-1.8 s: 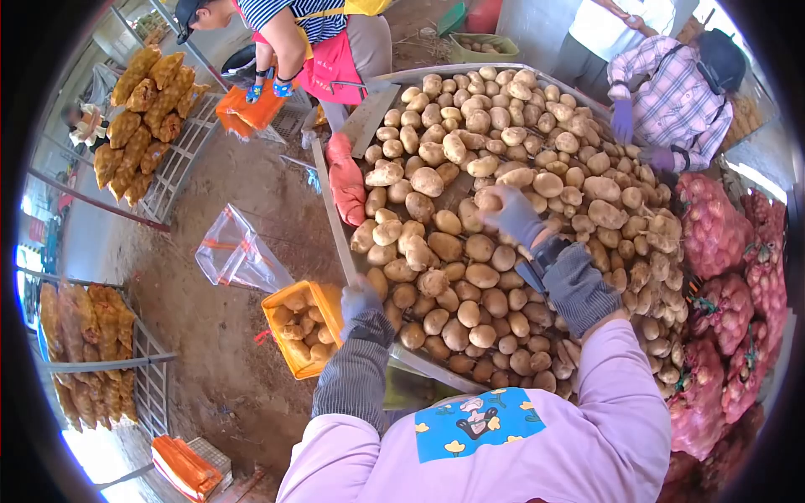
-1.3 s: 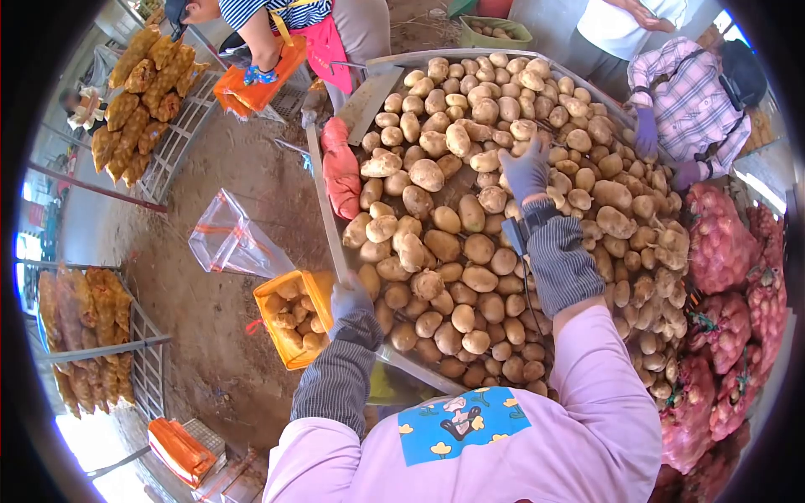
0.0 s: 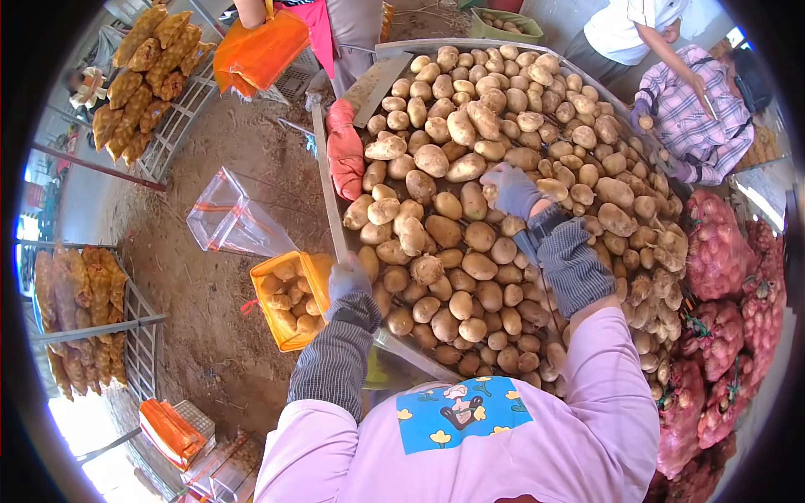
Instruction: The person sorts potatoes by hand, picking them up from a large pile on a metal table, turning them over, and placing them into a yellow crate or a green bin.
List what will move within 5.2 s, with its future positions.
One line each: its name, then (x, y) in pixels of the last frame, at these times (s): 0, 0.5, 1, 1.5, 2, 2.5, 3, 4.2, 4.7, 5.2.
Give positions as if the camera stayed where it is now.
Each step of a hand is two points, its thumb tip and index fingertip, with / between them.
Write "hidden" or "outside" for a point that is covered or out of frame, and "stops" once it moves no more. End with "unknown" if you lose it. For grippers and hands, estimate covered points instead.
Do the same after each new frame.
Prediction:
right hand: (490, 205)/(486, 178) (495, 205)/(493, 183) (526, 162)/(535, 154) (536, 191)/(548, 177) (561, 169)/(569, 158) (553, 172)/(563, 163) (554, 205)/(559, 191) (506, 316)/(521, 295) (530, 269)/(549, 255) (573, 221)/(579, 206)

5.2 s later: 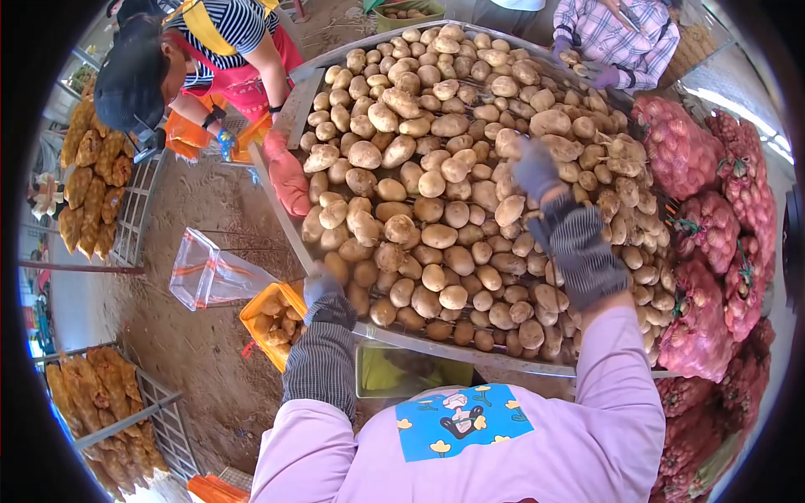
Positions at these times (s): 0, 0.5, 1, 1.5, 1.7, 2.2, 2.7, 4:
large knobbly yellow potato: (561, 147) hidden hidden hidden (554, 140) (528, 126) (509, 205) (421, 408)
left hand: (317, 259)/(318, 280) (316, 260)/(317, 279) (317, 259)/(317, 280) (316, 259)/(320, 280) (315, 259)/(321, 280) (316, 259)/(318, 279) (316, 259)/(320, 278) (405, 419)/(421, 415)
right hand: (511, 162)/(513, 146) (516, 137)/(517, 133) (518, 149)/(519, 145) (539, 152)/(540, 147) (553, 161)/(554, 159) (518, 155)/(507, 147) (531, 221)/(530, 196) (420, 390)/(413, 395)

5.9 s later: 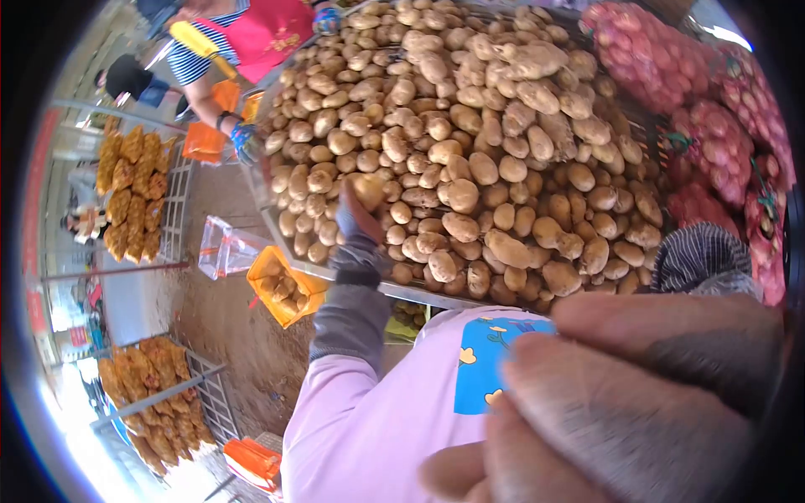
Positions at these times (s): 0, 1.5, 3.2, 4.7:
large oval tan potato: hidden (504, 76) (432, 262) (436, 248)
left hand: (354, 184)/(357, 179) (480, 68)/(479, 66) (357, 304)/(361, 301) (403, 226)/(438, 212)
right hand: (530, 461)/(584, 452) (498, 72)/(505, 60) (438, 243)/(431, 241) (433, 268)/(439, 225)

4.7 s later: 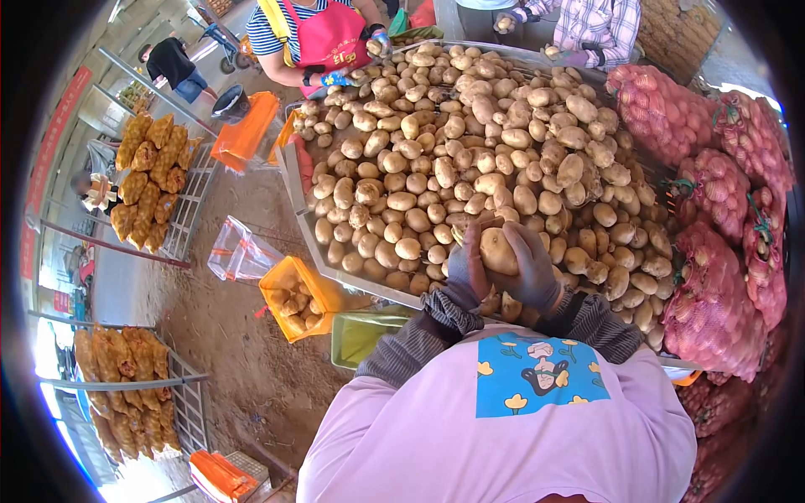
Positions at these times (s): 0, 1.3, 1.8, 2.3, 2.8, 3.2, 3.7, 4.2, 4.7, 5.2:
large oval tan potato: (498, 250) (504, 236) (498, 248) (431, 280) (418, 294) (429, 284) (430, 269) (491, 233) (335, 311) hidden
long pale potato: hidden hidden hidden hidden (588, 168) (584, 161) (571, 168) (463, 229) (309, 318) hidden
left hand: (474, 225)/(500, 220) (392, 328)/(376, 328) (457, 259)/(463, 249) (421, 263)/(431, 263) (406, 280)/(414, 277) (419, 271)/(424, 269) (419, 260)/(434, 255) (431, 229)/(468, 217) (295, 325)/(327, 300) (315, 284)/(301, 283)
right hand: (488, 272)/(507, 226) (522, 211)/(489, 225) (523, 228)/(495, 238) (544, 216)/(552, 200) (521, 187)/(524, 160) (555, 172)/(570, 155) (583, 166)/(571, 159) (507, 237)/(505, 236) (484, 267)/(480, 255) (524, 244)/(523, 235)

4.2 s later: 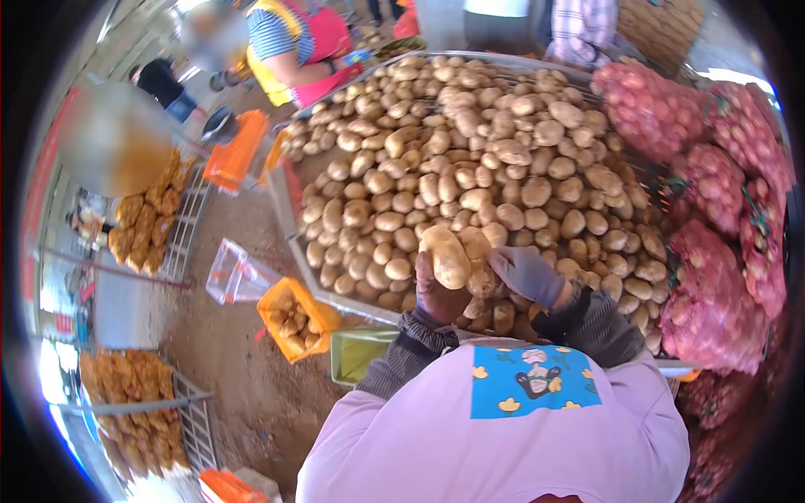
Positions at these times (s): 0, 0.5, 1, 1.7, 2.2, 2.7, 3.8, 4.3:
large oval tan potato: (475, 255) (329, 336) hidden hidden hidden hidden hidden hidden
long pale potato: (445, 255) (303, 345) hidden hidden hidden hidden hidden hidden
long brown potato: hidden hidden hidden (596, 177) (529, 216) (473, 261) (469, 274) (456, 275)
large oblong potato: hidden hidden hidden (538, 191) (538, 191) (534, 194) (430, 261) (413, 266)
left hand: (414, 256)/(452, 240) (292, 351)/(320, 325) (310, 308)/(296, 307) (454, 288)/(440, 264) (514, 234)/(517, 226) (462, 247)/(483, 246) (421, 242)/(441, 236) (443, 264)/(418, 249)
right hand: (492, 258)/(491, 255) (470, 289)/(466, 276) (510, 263)/(510, 253) (588, 179)/(607, 169) (539, 218)/(533, 193) (519, 196)/(525, 185) (534, 175)/(536, 159) (528, 167)/(535, 148)

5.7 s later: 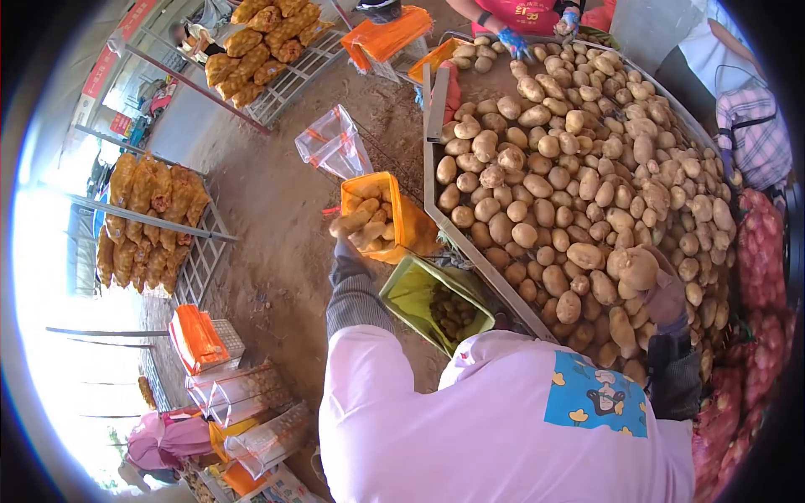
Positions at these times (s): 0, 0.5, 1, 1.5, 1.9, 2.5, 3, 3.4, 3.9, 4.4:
large lumpy brown potato: (633, 267) (613, 261) (609, 307) (599, 313) (602, 312) (646, 296) (558, 274) (557, 277) (548, 265) (584, 227)
large rough pale potato: (651, 197) (651, 197) (651, 197) (651, 197) (651, 197) (651, 197) (651, 197) (651, 197) (640, 191) (533, 212)
left hand: (337, 228)/(350, 229) (599, 251)/(595, 253) (591, 295)/(611, 279) (589, 284)/(590, 302) (589, 278)/(594, 298) (493, 289)/(500, 301) (557, 269)/(568, 275) (557, 272)/(567, 278) (545, 265)/(556, 264) (534, 180)/(569, 183)
right hand: (662, 272)/(645, 246) (628, 276)/(627, 245) (605, 322)/(619, 299) (595, 324)/(615, 299) (595, 328)/(617, 294) (650, 304)/(651, 278) (592, 296)/(606, 267) (608, 259)/(632, 236) (639, 195)/(657, 188) (651, 154)/(654, 152)

